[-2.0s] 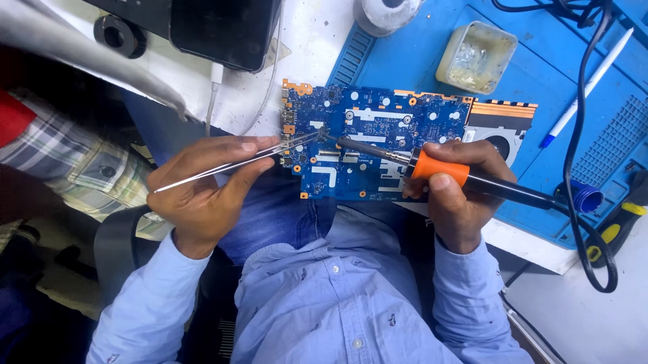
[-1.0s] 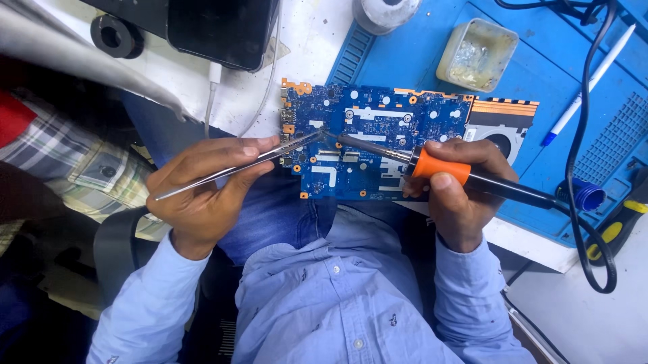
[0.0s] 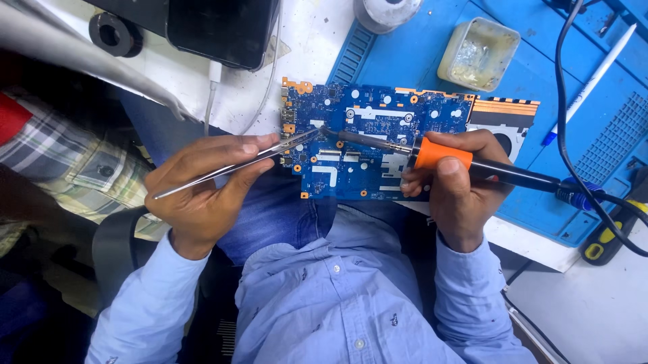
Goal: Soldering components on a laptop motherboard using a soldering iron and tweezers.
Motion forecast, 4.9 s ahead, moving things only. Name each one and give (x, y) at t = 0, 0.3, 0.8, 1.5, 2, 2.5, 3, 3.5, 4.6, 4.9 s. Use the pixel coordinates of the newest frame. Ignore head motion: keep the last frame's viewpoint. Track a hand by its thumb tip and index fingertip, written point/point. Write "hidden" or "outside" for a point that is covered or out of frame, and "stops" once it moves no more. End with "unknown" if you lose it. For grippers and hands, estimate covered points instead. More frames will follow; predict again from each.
metal tweezers: (239, 164) (237, 162) (234, 160) (230, 157) (230, 157) (230, 156) (229, 156) (228, 156) (234, 160) (238, 172)
left hand: (267, 162)/(246, 147) (266, 161)/(246, 146) (264, 159)/(243, 139) (260, 161)/(236, 139) (260, 161)/(237, 138) (262, 159)/(239, 143) (259, 157)/(238, 139) (260, 157)/(237, 138) (262, 160)/(239, 142) (274, 165)/(246, 149)
right hand: (448, 158)/(435, 143) (450, 158)/(437, 143) (449, 160)/(436, 145) (444, 168)/(436, 148) (442, 169)/(434, 151) (439, 168)/(434, 149) (444, 167)/(435, 149) (441, 168)/(434, 148) (450, 160)/(442, 142) (457, 157)/(446, 136)

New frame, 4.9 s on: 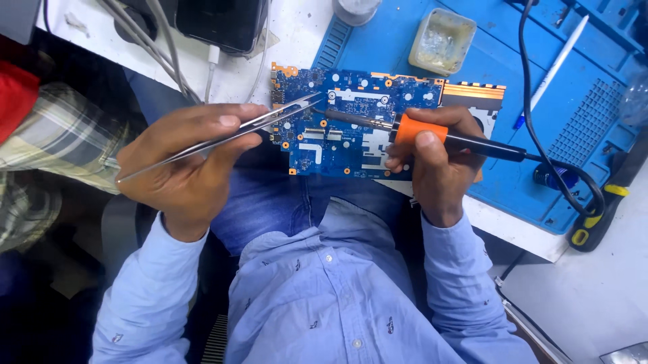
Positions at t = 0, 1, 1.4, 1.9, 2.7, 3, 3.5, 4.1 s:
metal tweezers: (223, 138) (409, 65) (462, 29) hidden hidden hidden hidden hidden
orange and black soldering iron: (422, 134) (434, 125) (434, 126) (429, 130) (424, 130) stops
left hand: (257, 134)/(230, 116) (429, 67)/(450, 31) (478, 39)/(504, 9) (485, 36)/(501, 20) (468, 13)/(486, 2) (470, 17)/(481, 3) (464, 16)/(483, 5) (502, 25)/(504, 7)
right hand: (429, 134)/(420, 117) (442, 121)/(429, 107) (439, 124)/(428, 110) (434, 127)/(422, 115) (430, 128)/(417, 114) stops

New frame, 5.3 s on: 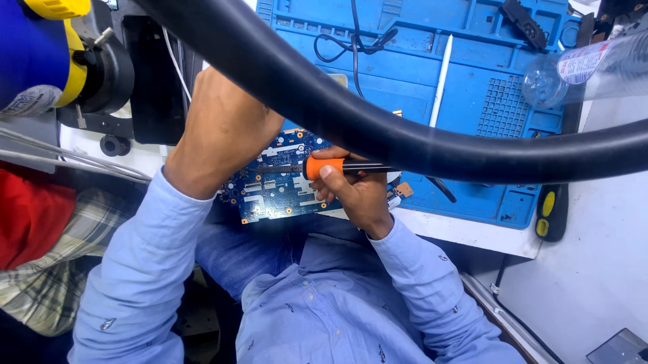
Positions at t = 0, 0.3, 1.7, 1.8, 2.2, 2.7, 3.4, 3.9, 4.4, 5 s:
metal tweezers: hidden (243, 85) (158, 206) (159, 206) (160, 206) (160, 207) (160, 208) (158, 209) (153, 232) (153, 240)
orange and black soldering iron: (325, 169) (326, 167) (314, 179) (310, 179) (304, 181) (305, 181) (306, 181) stops
left hand: (294, 91)/(292, 81) (284, 102)/(267, 94) (179, 203)/(170, 190) (182, 205)/(173, 191) (184, 203)/(172, 190) (183, 204)/(174, 192) (182, 204)/(173, 192) (181, 206)/(172, 194) (177, 220)/(163, 210) (176, 236)/(168, 225)
right hand: (325, 167)/(317, 157) (325, 165)/(316, 157) (310, 181)/(314, 165) (307, 181)/(311, 165) (301, 185)/(301, 167) (300, 184)/(301, 165) (300, 183)/(300, 166) (302, 182)/(303, 166) (301, 179)/(305, 161) (304, 175)/(315, 169)

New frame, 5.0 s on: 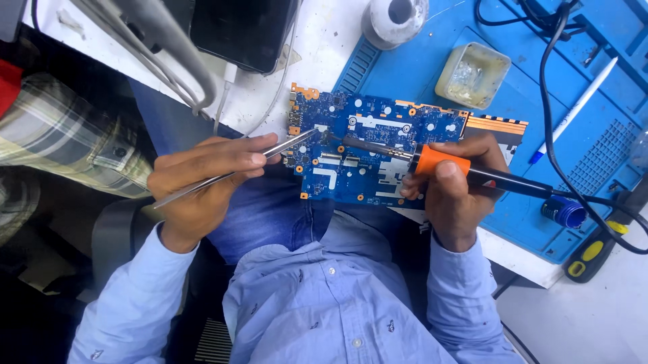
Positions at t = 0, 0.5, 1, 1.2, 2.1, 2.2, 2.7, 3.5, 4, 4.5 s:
left hand: (262, 172)/(262, 156) (259, 166)/(255, 148) (258, 164)/(251, 145) (259, 164)/(254, 147) (259, 163)/(254, 146) (259, 162)/(254, 145) (258, 163)/(253, 145) (257, 160)/(254, 145) (260, 165)/(253, 147) (261, 168)/(257, 150)

